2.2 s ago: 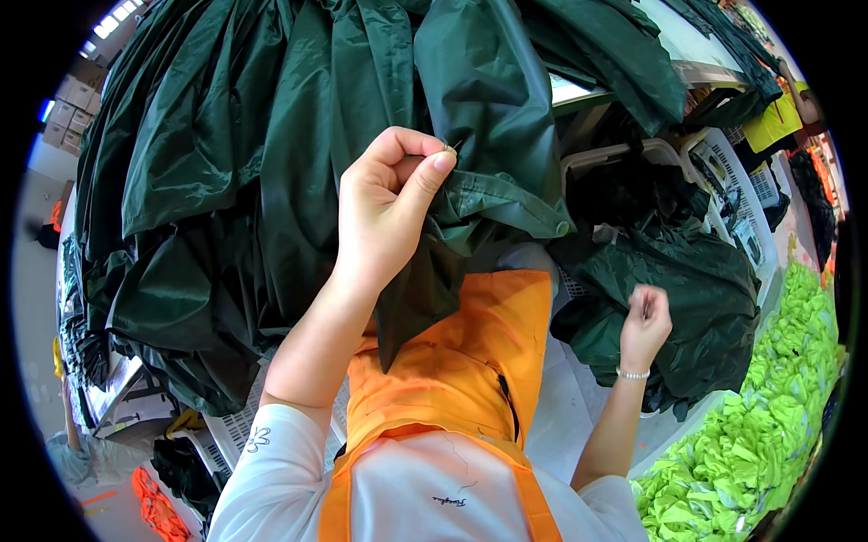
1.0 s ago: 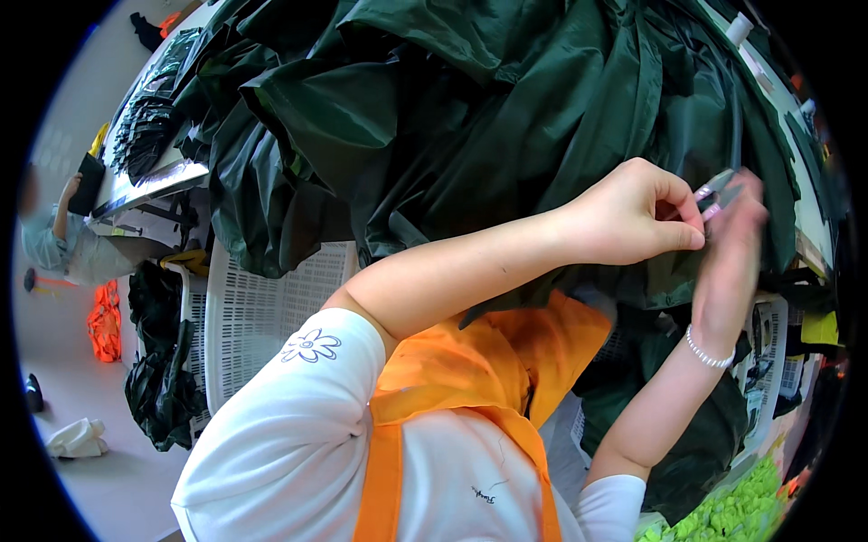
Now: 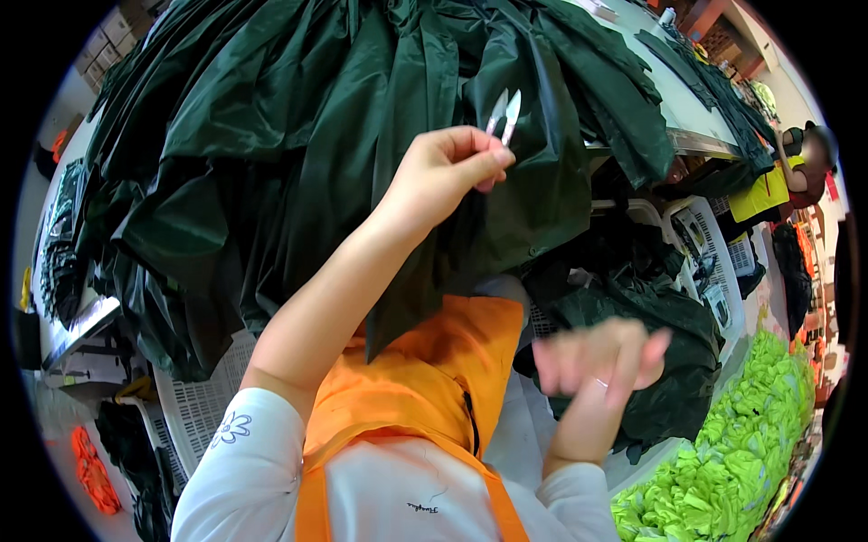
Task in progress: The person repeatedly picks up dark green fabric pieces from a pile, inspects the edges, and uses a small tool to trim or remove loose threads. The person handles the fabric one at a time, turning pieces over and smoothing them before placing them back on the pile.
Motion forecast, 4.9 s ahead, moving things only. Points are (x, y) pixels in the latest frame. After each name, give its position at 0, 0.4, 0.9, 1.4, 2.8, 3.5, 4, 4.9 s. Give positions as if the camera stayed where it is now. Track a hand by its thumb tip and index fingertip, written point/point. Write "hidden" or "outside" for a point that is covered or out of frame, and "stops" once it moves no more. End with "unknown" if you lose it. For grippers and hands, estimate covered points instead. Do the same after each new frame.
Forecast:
pink thread snips: (500, 127) (578, 253) (661, 298) (592, 155) (535, 291) (546, 204) (526, 232) (512, 233)
dark green fabric piece: (540, 169) (540, 169) (521, 135) (262, 154) (370, 150) stops
dark green fabric piece: hidden hidden hidden hidden (481, 172) (460, 166) (460, 156) (461, 159)
left hand: (506, 157)/(504, 162) (559, 276)/(554, 275) (583, 245)/(593, 208) (275, 203)/(259, 202) (429, 262)/(412, 171) (444, 205)/(445, 230) (469, 237)/(459, 229) (464, 222)/(465, 213)
right hand: (651, 323)/(578, 310) (591, 253)/(545, 232) (678, 284)/(661, 269) (576, 152)/(573, 139) (489, 274)/(494, 259) (516, 208)/(535, 188) (491, 236)/(501, 226) (505, 239)/(519, 230)

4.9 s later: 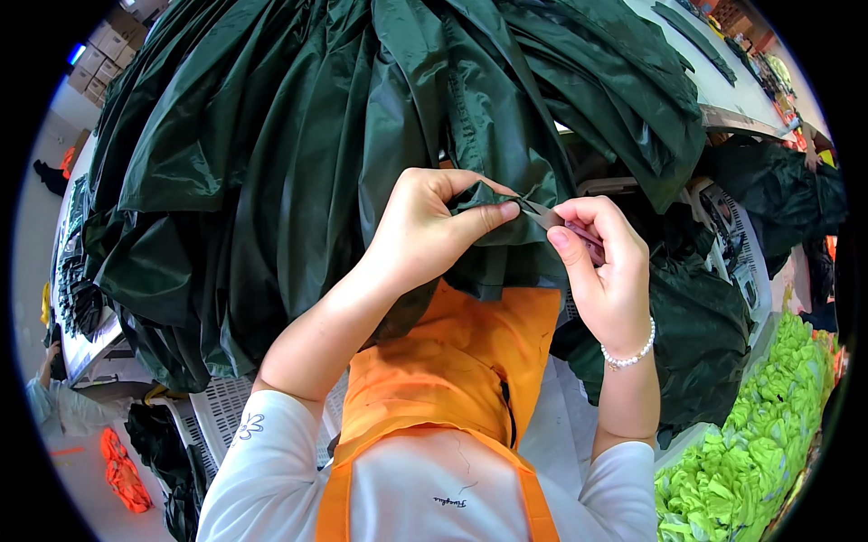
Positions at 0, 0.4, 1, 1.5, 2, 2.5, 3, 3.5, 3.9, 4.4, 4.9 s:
pink thread snips: (559, 224) (556, 221) (554, 222) (559, 228) (572, 212) (570, 228) (589, 191) (564, 228) (601, 228) (570, 340) (632, 279)
dark green fabric piece: (499, 142) (499, 142) (498, 142) (500, 142) (500, 143) (506, 146) (502, 143) (503, 148) (501, 149) (506, 191) (510, 202)
left hand: (506, 211)/(506, 201) (506, 218)/(504, 206) (507, 221)/(508, 208) (501, 228)/(509, 209) (500, 227)/(511, 206) (498, 227)/(506, 215) (506, 226)/(502, 212) (509, 226)/(507, 212) (486, 233)/(502, 217) (438, 276)/(427, 279) (438, 316)/(425, 313)
right hand: (552, 229)/(565, 219) (546, 226)/(559, 217) (543, 228)/(554, 220) (545, 238)/(555, 225) (542, 234)/(560, 208) (543, 227)/(548, 231) (560, 188)/(564, 192) (547, 231)/(563, 223) (555, 234)/(573, 214) (573, 296)/(571, 299) (593, 270)/(607, 236)

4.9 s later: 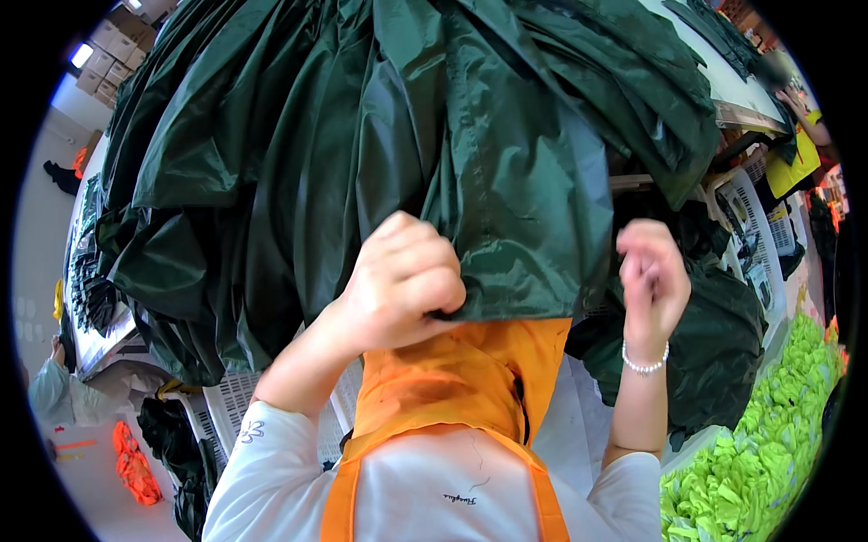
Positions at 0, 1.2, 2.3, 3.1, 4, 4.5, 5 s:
pink thread snips: (646, 275) (704, 155) (488, 244) (558, 221) (590, 173) (545, 200) (544, 201)
dark green fabric piece: (522, 196) (359, 78) (308, 135) (308, 135) hidden hidden hidden
dark green fabric piece: hidden (544, 1) (481, 90) (485, 89) (492, 106) stops
left hand: (452, 311)/(438, 308) (419, 237)/(436, 174) (459, 246)/(363, 134) (464, 175)/(466, 195) (482, 198)/(476, 183) (495, 207)/(491, 188) (491, 209)/(490, 191)
right hand: (607, 265)/(620, 232) (681, 126)/(683, 105) (486, 213)/(474, 198) (524, 189)/(514, 164) (565, 190)/(593, 151) (523, 206)/(546, 186) (522, 204)/(543, 186)

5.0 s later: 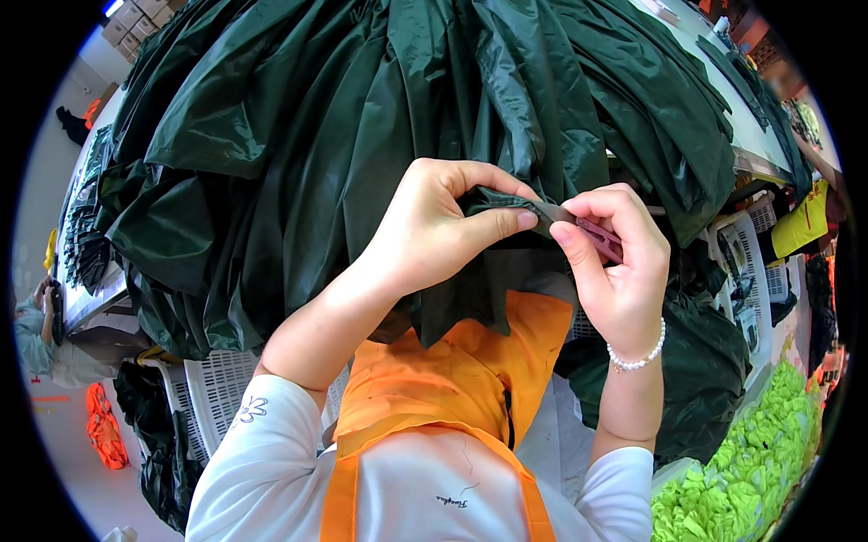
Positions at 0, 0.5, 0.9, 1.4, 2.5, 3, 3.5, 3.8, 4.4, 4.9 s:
pink thread snips: (578, 225) (606, 230) (663, 251) (637, 323) (600, 212) (627, 229) (647, 217) (646, 241) (672, 247) (646, 280)
dark green fabric piece: (542, 122) (538, 128) (544, 135) (558, 117) (562, 118) (557, 111) (555, 120) (559, 118) (563, 129) (540, 154)
left hand: (525, 223)/(525, 205) (507, 224)/(520, 200) (527, 253)/(568, 200) (546, 203)/(534, 199) (552, 217)/(558, 212) (549, 208)/(551, 203) (521, 184)/(515, 174) (519, 179)/(507, 161) (523, 196)/(514, 202) (439, 269)/(437, 262)
right hand: (557, 224)/(579, 210) (572, 223)/(578, 224) (631, 247)/(623, 251) (597, 327)/(596, 310) (589, 226)/(612, 194) (575, 221)/(602, 187) (613, 205)/(619, 174) (607, 216)/(612, 198) (633, 225)/(634, 222) (618, 258)/(633, 224)

